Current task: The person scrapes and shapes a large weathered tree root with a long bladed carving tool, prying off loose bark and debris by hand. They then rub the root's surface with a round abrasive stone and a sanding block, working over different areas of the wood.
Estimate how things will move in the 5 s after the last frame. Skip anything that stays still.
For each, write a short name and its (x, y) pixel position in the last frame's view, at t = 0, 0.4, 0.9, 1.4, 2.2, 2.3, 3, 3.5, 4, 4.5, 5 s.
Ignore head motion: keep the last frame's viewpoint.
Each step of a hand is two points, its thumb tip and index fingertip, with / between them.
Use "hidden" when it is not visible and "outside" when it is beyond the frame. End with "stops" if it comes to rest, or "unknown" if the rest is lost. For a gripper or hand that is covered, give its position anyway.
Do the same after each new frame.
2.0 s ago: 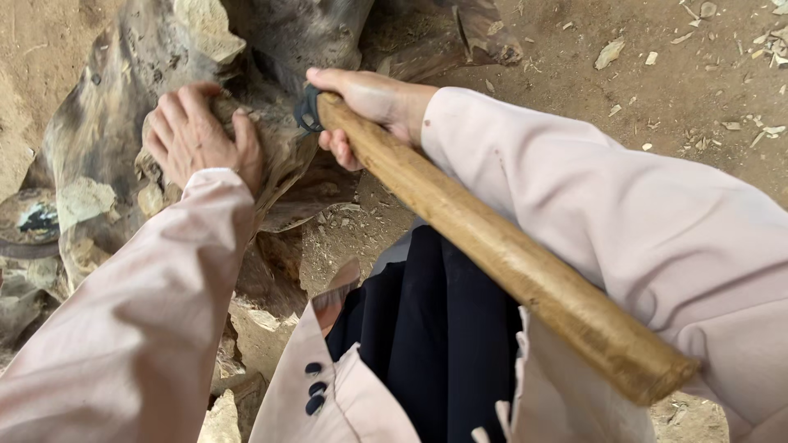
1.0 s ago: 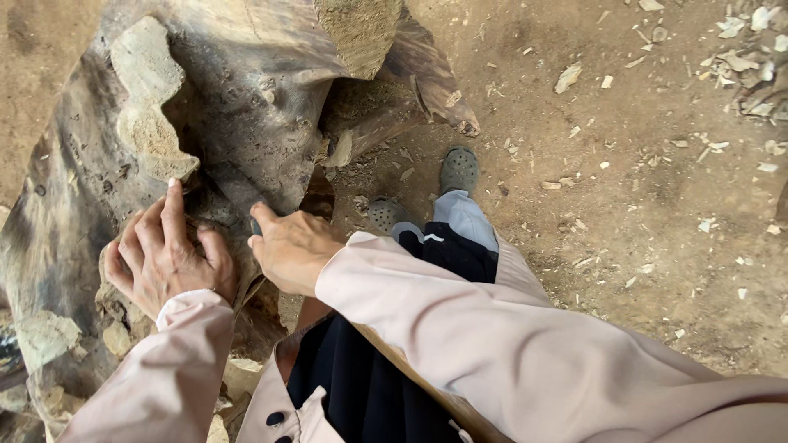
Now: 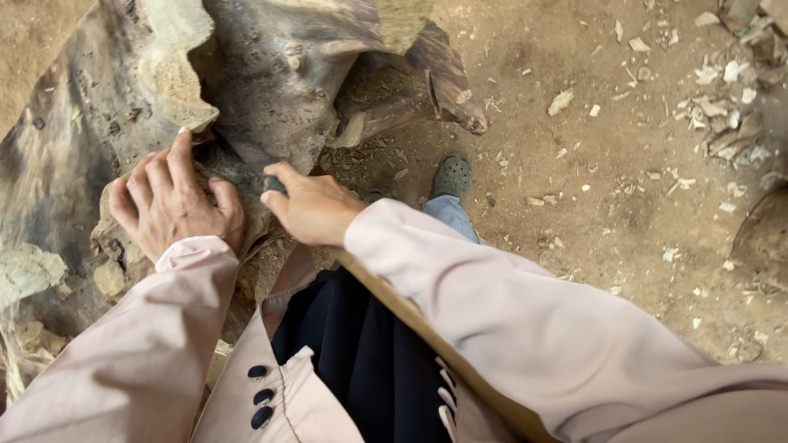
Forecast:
long wooden-handled carving blade: (357, 268) (337, 247) (342, 242) (395, 251) (379, 188) (374, 176) (389, 210) (327, 211) (330, 198) (339, 168) (374, 156)
left hand: (211, 189)/(182, 140) (212, 182)/(176, 126) (213, 176)/(177, 124) (201, 181)/(159, 127) (198, 184)/(162, 135) (199, 183)/(162, 136) (197, 175)/(140, 117) (196, 192)/(129, 127) (201, 193)/(145, 126) (206, 195)/(163, 132) (214, 202)/(171, 139)
right hand: (270, 198)/(275, 175) (258, 194)/(264, 173) (257, 181)/(261, 155) (298, 207)/(290, 176) (326, 197)/(299, 165) (318, 187)/(295, 154) (304, 220)/(296, 187) (251, 203)/(262, 153) (245, 179)/(249, 136) (245, 169)/(246, 130) (286, 178)/(286, 143)

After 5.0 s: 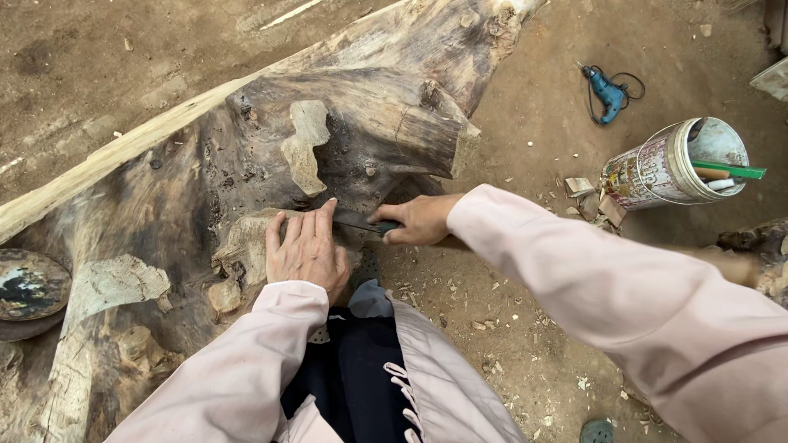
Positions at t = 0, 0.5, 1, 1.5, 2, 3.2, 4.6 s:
long wooden-handled carving blade: (449, 236) (417, 273) (394, 284) (448, 250) (524, 297) (433, 180) outside
round purple abrasive disc: (27, 284) (27, 284) (27, 284) (27, 284) (27, 284) (27, 284) (81, 167)
left hand: (336, 249)/(329, 199) (335, 249)/(328, 198) (333, 252)/(326, 201) (332, 261)/(331, 212) (334, 264)/(334, 219) (343, 204)/(339, 187) outside
right hand: (385, 243)/(372, 223) (361, 258)/(349, 230) (362, 267)/(352, 232) (390, 248)/(382, 216) (463, 292)/(456, 265) (420, 205)/(429, 190) (105, 146)/(112, 135)

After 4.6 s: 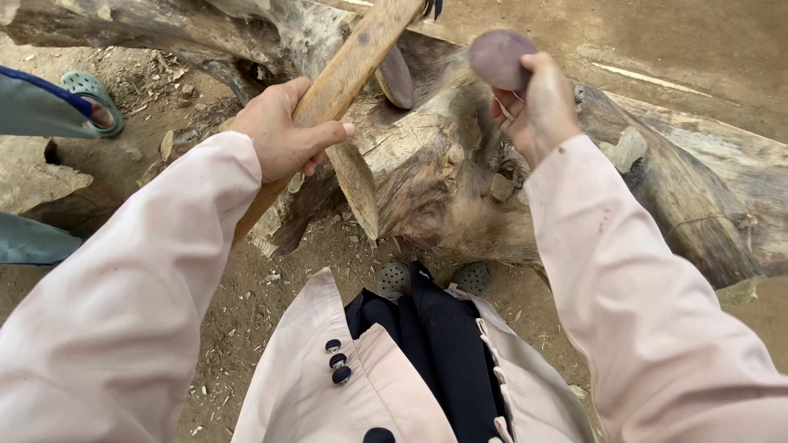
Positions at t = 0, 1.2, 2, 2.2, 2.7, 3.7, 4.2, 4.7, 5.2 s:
long wooden-handled carving blade: (335, 89) (290, 114) (312, 105) (319, 106) (328, 103) (322, 101) (299, 88) stops
round purple abrasive disc: (502, 59) (711, 254) (683, 285) (668, 279) (645, 270) (645, 288) (578, 270) (533, 260) (542, 239)
left hand: (351, 131)/(333, 116) (247, 176)/(242, 148) (289, 157)/(287, 120) (297, 156)/(298, 110) (306, 153)/(308, 104) (306, 137)/(322, 57) (551, 234)/(571, 196) (560, 216)/(566, 185) (554, 212)/(553, 189)
right hand: (521, 60)/(519, 57) (729, 251)/(731, 244) (731, 301)/(709, 278) (720, 293)/(685, 272) (696, 285)/(661, 263) (701, 310)/(662, 279) (602, 276)/(593, 265) (549, 257)/(542, 250) (568, 234)/(557, 227)

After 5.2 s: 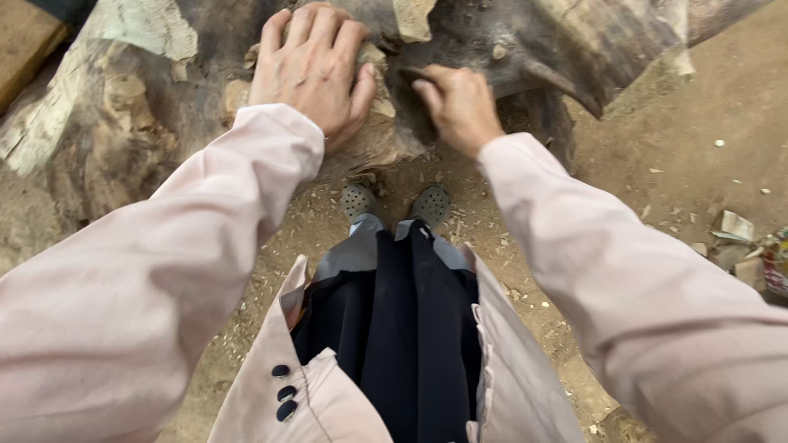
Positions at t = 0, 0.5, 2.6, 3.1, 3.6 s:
round purple abrasive disc: (419, 98) (449, 121) (468, 124) (456, 129) (466, 124)
right hand: (423, 81)/(414, 78) (433, 119)/(428, 116) (457, 130)/(445, 115) (471, 135)/(465, 124) (467, 129)/(466, 131)

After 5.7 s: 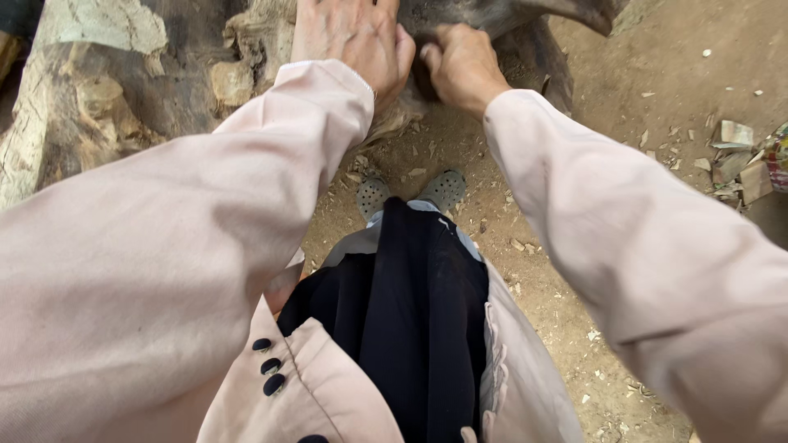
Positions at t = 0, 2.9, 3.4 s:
round purple abrasive disc: (427, 68) (405, 27) (404, 44)
left hand: (400, 25)/outside (394, 18)/(374, 4) (394, 19)/(369, 5)
right hand: (436, 42)/(433, 39) (409, 25)/(403, 24) (402, 32)/(403, 32)

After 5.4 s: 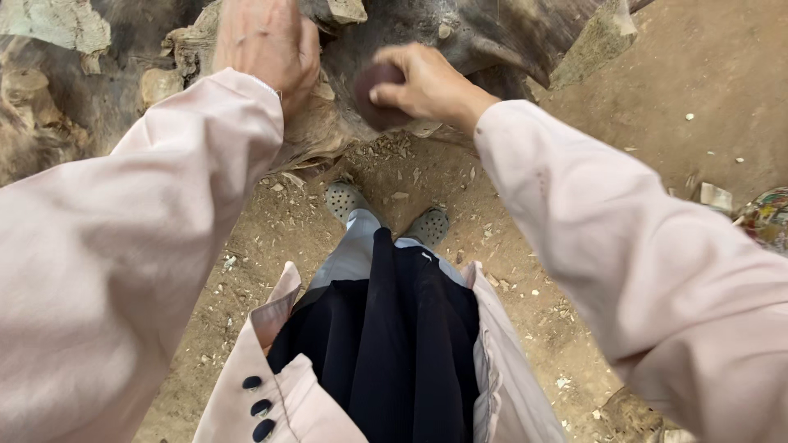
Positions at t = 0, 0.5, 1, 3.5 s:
round purple abrasive disc: (383, 95) (366, 97) (391, 108) (397, 115)
right hand: (368, 99)/(364, 78) (361, 96)/(357, 78) (378, 108)/(384, 92) (400, 120)/(399, 118)

